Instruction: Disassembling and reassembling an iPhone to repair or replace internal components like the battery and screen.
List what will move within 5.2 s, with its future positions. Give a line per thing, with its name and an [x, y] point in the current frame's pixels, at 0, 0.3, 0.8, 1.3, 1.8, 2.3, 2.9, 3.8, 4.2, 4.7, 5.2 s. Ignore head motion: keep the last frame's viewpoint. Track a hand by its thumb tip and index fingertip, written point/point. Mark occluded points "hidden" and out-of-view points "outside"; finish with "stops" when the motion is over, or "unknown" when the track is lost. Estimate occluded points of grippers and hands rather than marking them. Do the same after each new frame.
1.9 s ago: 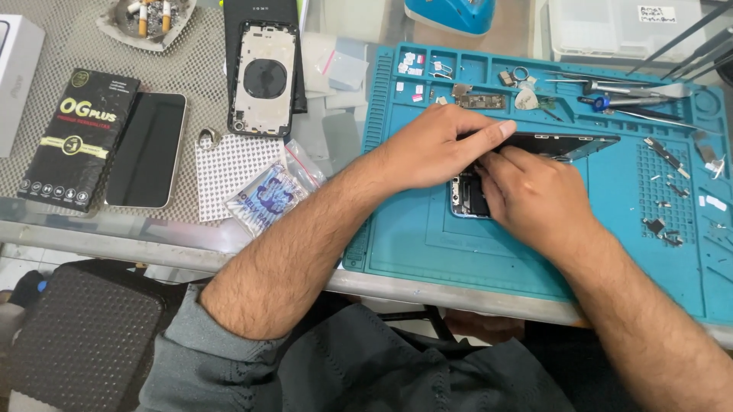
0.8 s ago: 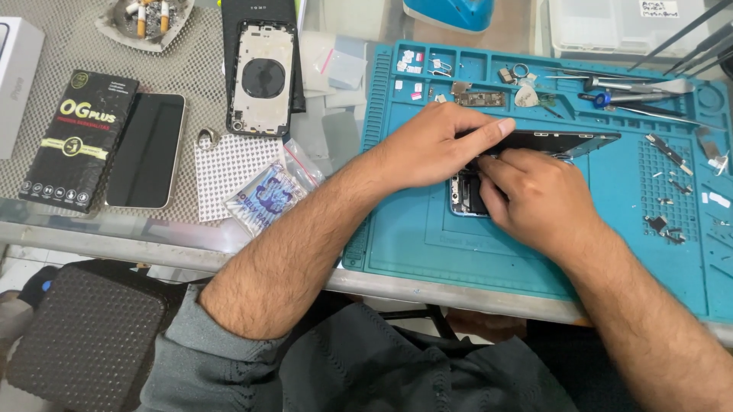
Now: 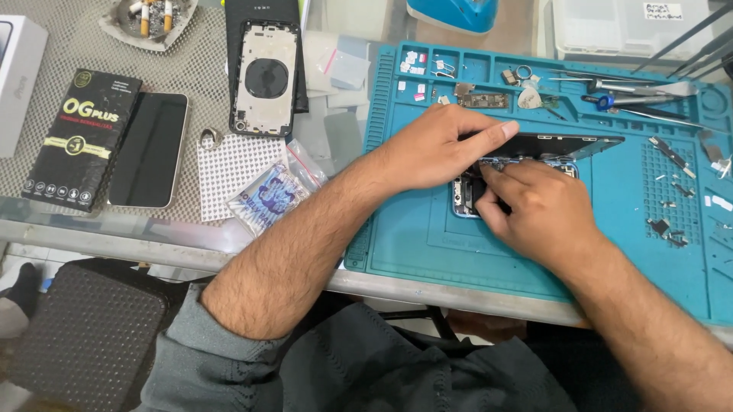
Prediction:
left hand: [500, 129]/[512, 138] [500, 129]/[513, 138] [512, 129]/[473, 148] [512, 130]/[461, 153] [507, 132]/[528, 124] [463, 180]/[530, 134] [468, 182]/[531, 130] [471, 184]/[530, 127] [464, 174]/[531, 118] [456, 167]/[530, 114] [453, 166]/[528, 109]
right hand: [493, 187]/[482, 176] [494, 183]/[483, 172] [487, 182]/[484, 169] [488, 188]/[485, 168] [482, 184]/[483, 170] [486, 180]/[483, 173] [487, 180]/[484, 171] [495, 174]/[490, 169] [487, 171]/[486, 166] stops

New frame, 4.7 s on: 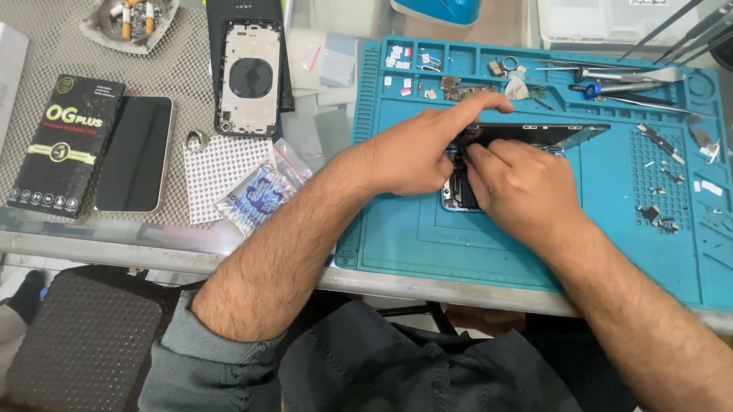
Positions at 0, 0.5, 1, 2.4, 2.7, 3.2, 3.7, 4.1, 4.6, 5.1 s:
right hand: [475, 164]/[474, 155] [474, 163]/[474, 155] [480, 159]/[477, 153] [479, 173]/[473, 166] [476, 182]/[469, 167] [480, 179]/[471, 167] [477, 177]/[470, 165] [482, 163]/[479, 154] [471, 159]/[479, 164] [472, 155]/[477, 159]

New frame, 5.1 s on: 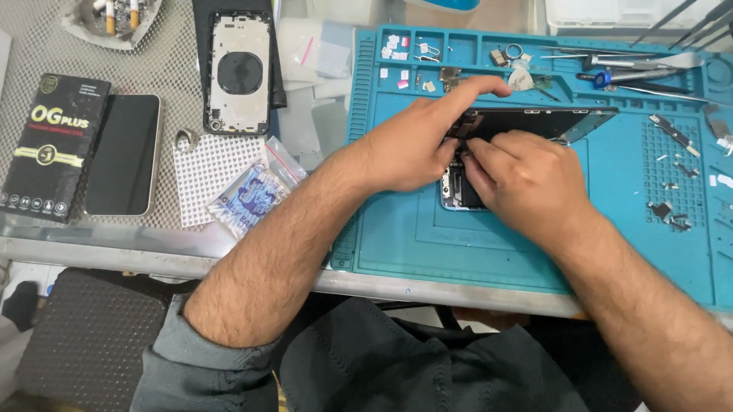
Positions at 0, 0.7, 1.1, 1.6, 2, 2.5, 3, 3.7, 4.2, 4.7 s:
left hand: [448, 142]/[508, 93] [447, 148]/[502, 104] [460, 119]/[506, 102] [459, 109]/[507, 95] [455, 115]/[502, 100] [454, 115]/[505, 97] [461, 116]/[503, 100] [471, 109]/[507, 98] [477, 109]/[500, 115] [465, 138]/[502, 111]
right hand: [472, 149]/[477, 153] [481, 154]/[481, 148] [483, 156]/[473, 147] [481, 157]/[472, 146] [481, 160]/[472, 153] [481, 164]/[473, 157] [476, 177]/[472, 167] [471, 184]/[469, 168] [478, 200]/[472, 165] [490, 191]/[468, 160]

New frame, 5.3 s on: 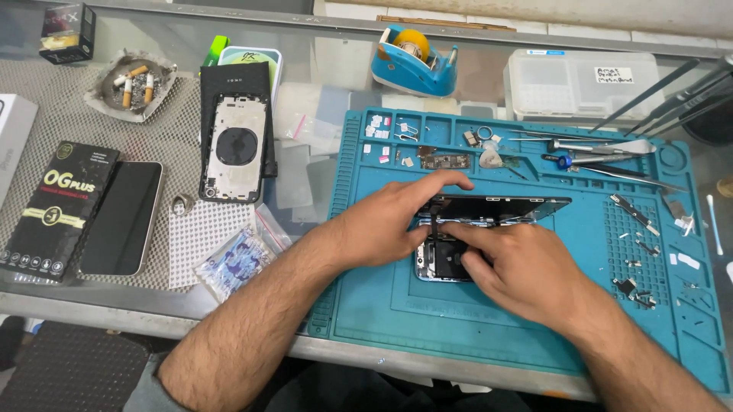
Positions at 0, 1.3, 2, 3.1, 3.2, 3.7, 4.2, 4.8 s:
right hand: [473, 252]/[446, 228] [450, 272]/[444, 228] [444, 279]/[444, 229] [469, 263]/[446, 227] [468, 264]/[447, 227] [463, 269]/[447, 232] [465, 262]/[446, 231] [465, 257]/[445, 224]

